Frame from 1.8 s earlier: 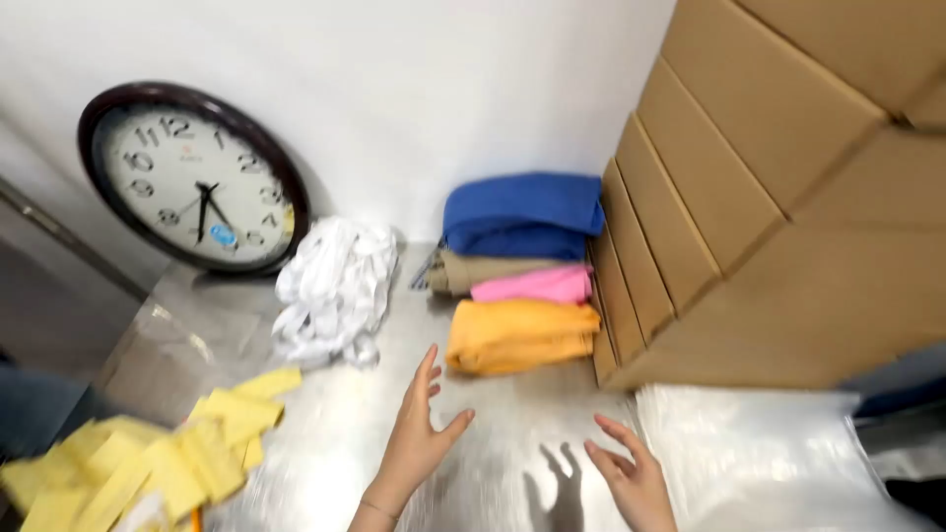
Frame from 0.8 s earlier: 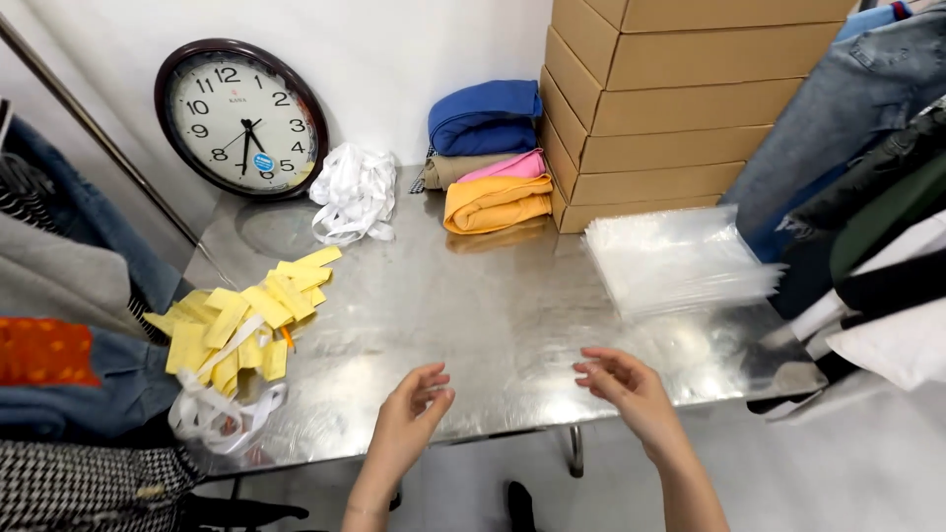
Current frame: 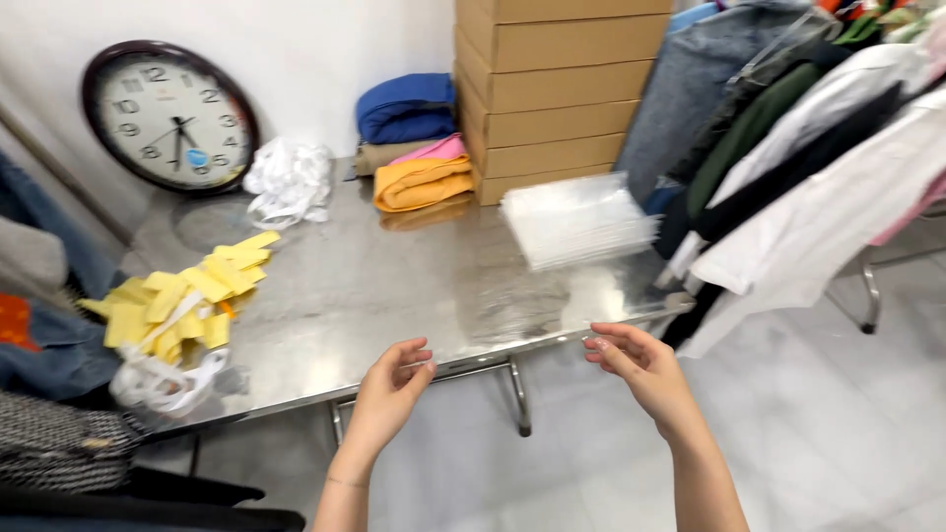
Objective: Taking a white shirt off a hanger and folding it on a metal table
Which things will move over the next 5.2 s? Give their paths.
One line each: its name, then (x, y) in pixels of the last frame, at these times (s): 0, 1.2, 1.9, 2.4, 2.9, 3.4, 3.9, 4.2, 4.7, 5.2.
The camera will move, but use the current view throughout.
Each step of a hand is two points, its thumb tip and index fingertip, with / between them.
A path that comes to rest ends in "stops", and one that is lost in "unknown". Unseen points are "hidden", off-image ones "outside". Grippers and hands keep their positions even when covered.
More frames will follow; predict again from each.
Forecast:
white short-sleeved shirt: (825, 222) (825, 222) (825, 222) (839, 212) (809, 301) (770, 345) (804, 418) (850, 445) (813, 457) (732, 414)
silver metal hanger: hidden outside outside outside (896, 206) (864, 263) outside outside outside hidden
left hand: (430, 366)/(428, 345) (766, 312)/(752, 297) (882, 137)/(896, 126) (905, 114)/(899, 97) (866, 273)/(846, 246) (846, 327)/(844, 306) (933, 335)/(914, 320) outside/(944, 343) outside (850, 388)/(814, 389)
right hand: (601, 343)/(590, 330) (908, 330)/(883, 321) outside outside (912, 190)/(905, 198) (872, 222)/(867, 222) outside outside outside (849, 470)/(837, 406)

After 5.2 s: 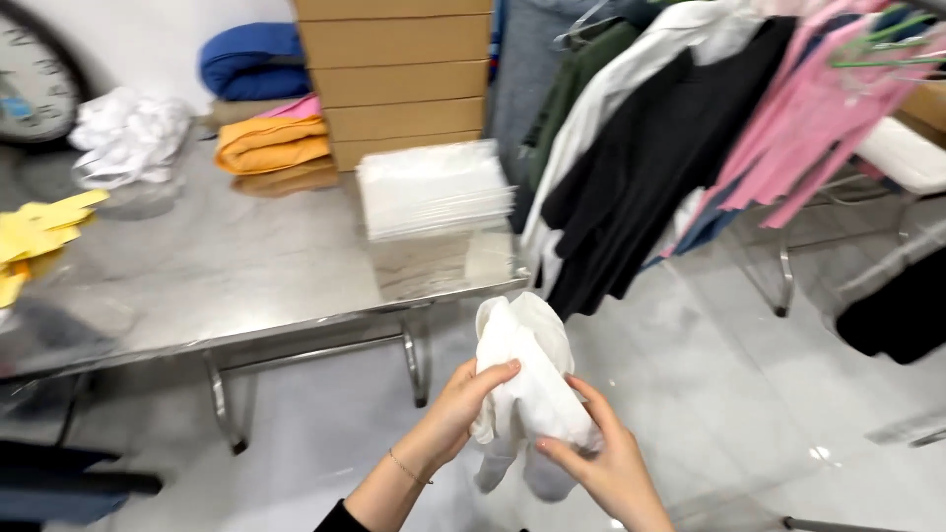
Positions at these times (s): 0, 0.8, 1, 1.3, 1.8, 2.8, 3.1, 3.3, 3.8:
white short-sleeved shirt: (528, 387) (407, 436) (389, 421) (344, 408) (261, 358) (288, 285) (272, 279) (291, 293) (284, 279)
left hand: (516, 361)/(517, 362) (276, 522)/(274, 486) (176, 527)/(182, 491) (1, 472)/(11, 474) outside (144, 214)/(142, 230) (179, 198)/(181, 187) (224, 220)/(235, 209) (234, 204)/(234, 188)
right hand: (540, 443)/(564, 380) (408, 355)/(347, 350) (456, 322)/(414, 312) (483, 327)/(473, 309) (416, 210)/(419, 205) (337, 180)/(356, 181) (275, 201)/(301, 189) (293, 212)/(302, 213) (264, 189)/(267, 191)

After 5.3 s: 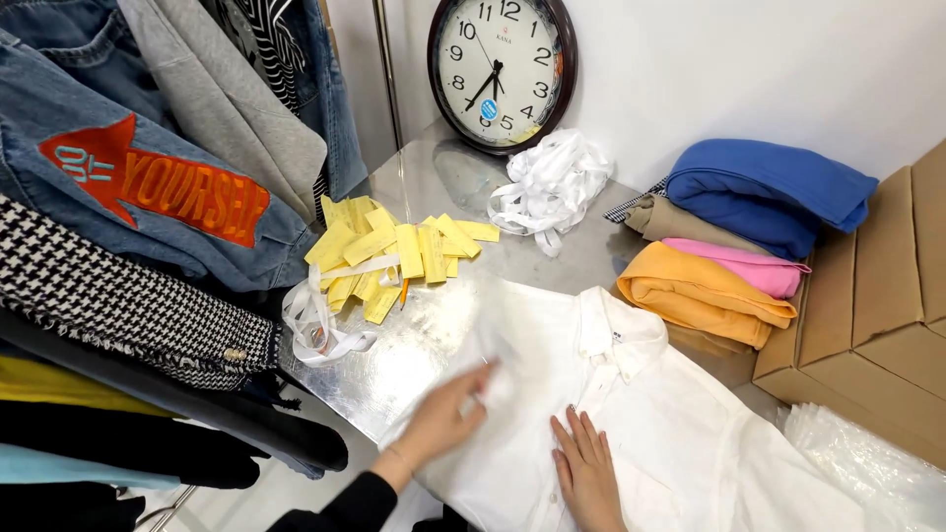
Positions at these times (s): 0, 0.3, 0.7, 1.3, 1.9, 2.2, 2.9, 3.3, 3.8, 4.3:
white short-sleeved shirt: (621, 443) (613, 451) (583, 449) (576, 447) (572, 462) (562, 441) (556, 463) (556, 463) (550, 483) (551, 488)
left hand: (479, 409)/(495, 363) (493, 425)/(507, 408) (512, 360)/(518, 327) (573, 382)/(573, 362) (598, 423)/(613, 414) (493, 303)/(480, 274) (472, 318)/(480, 324) (505, 337)/(503, 319) (476, 345)/(494, 349) (482, 377)/(479, 369)
right hand: (558, 452)/(553, 419) (558, 457)/(548, 431) outside outside (730, 531)/(729, 521) (728, 447)/(756, 440) (749, 467)/(738, 460) (701, 437)/(710, 409) (706, 487)/(700, 479) (682, 518)/(700, 497)

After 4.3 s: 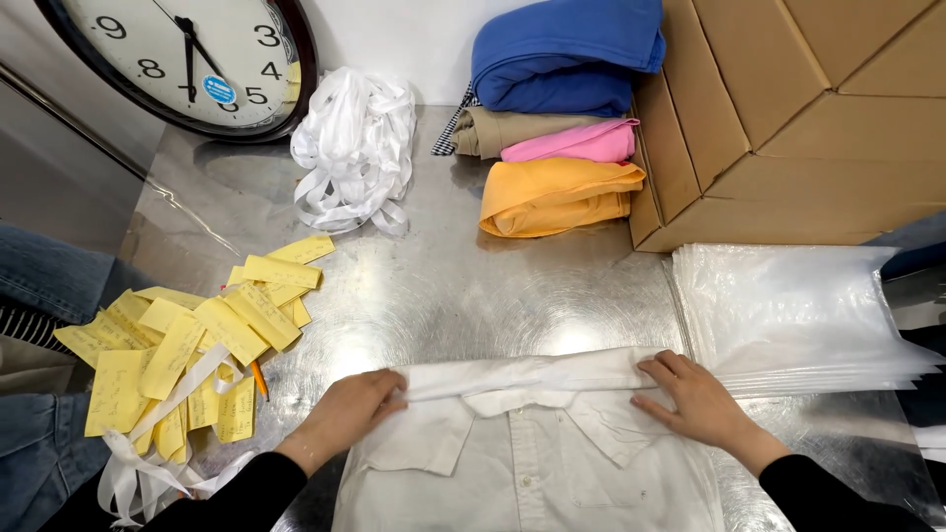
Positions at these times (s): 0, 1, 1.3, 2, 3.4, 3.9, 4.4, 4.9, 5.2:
white short-sleeved shirt: (525, 443) (521, 464) (522, 465) (515, 467) (524, 494) (508, 465) (508, 493) (515, 477) (517, 472)
left hand: (406, 402)/(398, 393) (378, 463)/(394, 450) (392, 456)/(393, 413) (367, 480)/(375, 454) (393, 528)/(378, 460) (368, 435)/(352, 430) (373, 497)/(346, 523) (378, 462)/(392, 433) (362, 468)/(385, 435)
right hand: (635, 400)/(639, 370) (660, 426)/(653, 408) (641, 418)/(640, 390) (651, 452)/(645, 425) (662, 462)/(650, 397) (640, 396)/(640, 379) (651, 478)/(669, 478) (643, 428)/(641, 397) (659, 434)/(647, 418)

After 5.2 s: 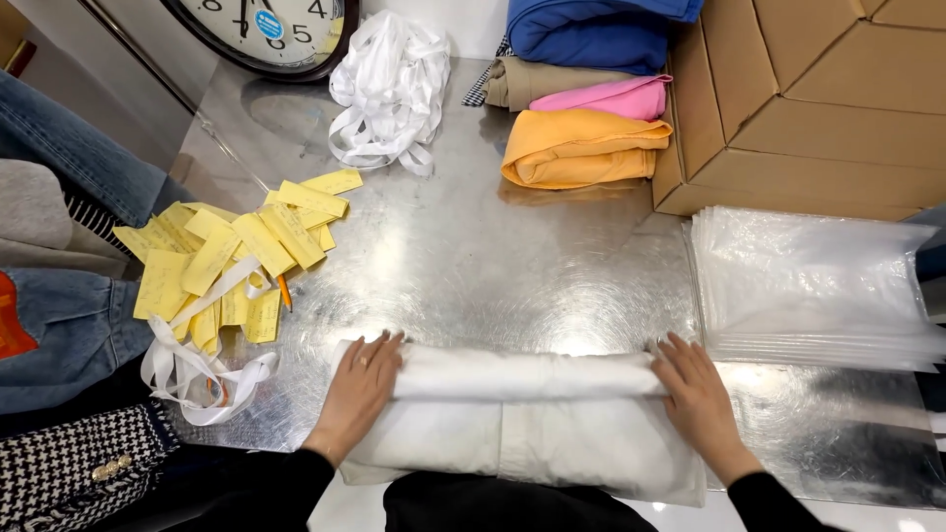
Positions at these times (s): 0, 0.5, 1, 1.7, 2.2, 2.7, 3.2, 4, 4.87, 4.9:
white short-sleeved shirt: (520, 406) (521, 421) (523, 380) (529, 382) (537, 371) (540, 375) (542, 391) (532, 387) (553, 357) (557, 353)
left hand: (376, 377)/(399, 351) (400, 423)/(408, 354) (393, 342)/(420, 319) (421, 386)/(443, 320) (387, 360)/(442, 344) (437, 361)/(434, 346) (439, 392)/(457, 364) (448, 421)/(457, 350) (406, 370)/(410, 348) (423, 356)/(426, 343)
right hand: (664, 384)/(654, 366) (656, 407)/(654, 361) (658, 366)/(661, 338) (672, 385)/(660, 360) (695, 412)/(663, 352) (657, 369)/(653, 343) (659, 399)/(661, 386) (556, 406)/(554, 369) (575, 349)/(557, 322) (578, 346)/(558, 322)

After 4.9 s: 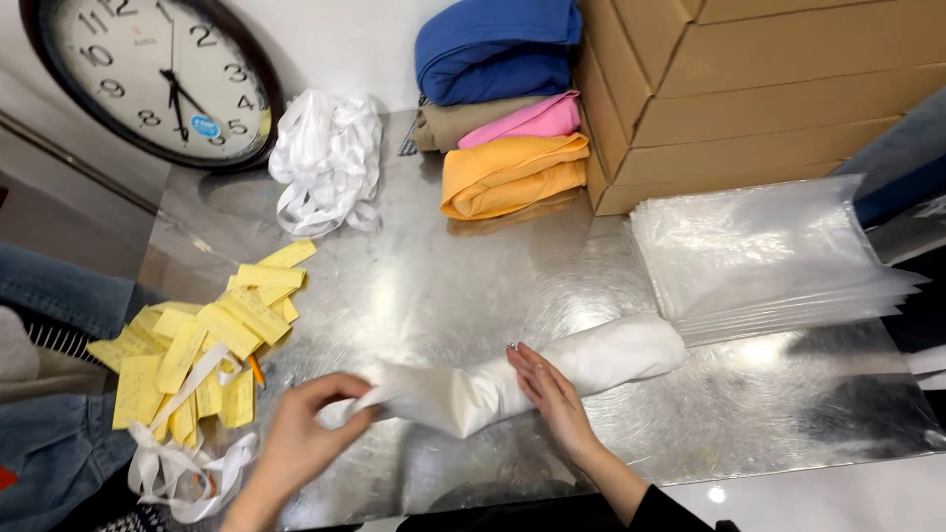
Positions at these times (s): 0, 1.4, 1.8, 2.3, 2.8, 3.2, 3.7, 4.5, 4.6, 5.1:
white short-sleeved shirt: (500, 384) (585, 344) (542, 310) (501, 253) (505, 106) (513, 95) (505, 100) stops
left hand: (379, 413)/(380, 400) (573, 384)/(596, 347) (498, 340)/(514, 284) (455, 281)/(428, 239) (493, 158)/(481, 81) (505, 123)/(512, 101) (547, 145)/(550, 120) (873, 397)/(882, 359) outside outside
right hand: (539, 367)/(519, 346) (616, 319)/(629, 285) (573, 307)/(599, 281) (541, 249)/(570, 243) (548, 97)/(569, 78) (520, 130)/(527, 97) (677, 215)/(674, 204) outside outside outside

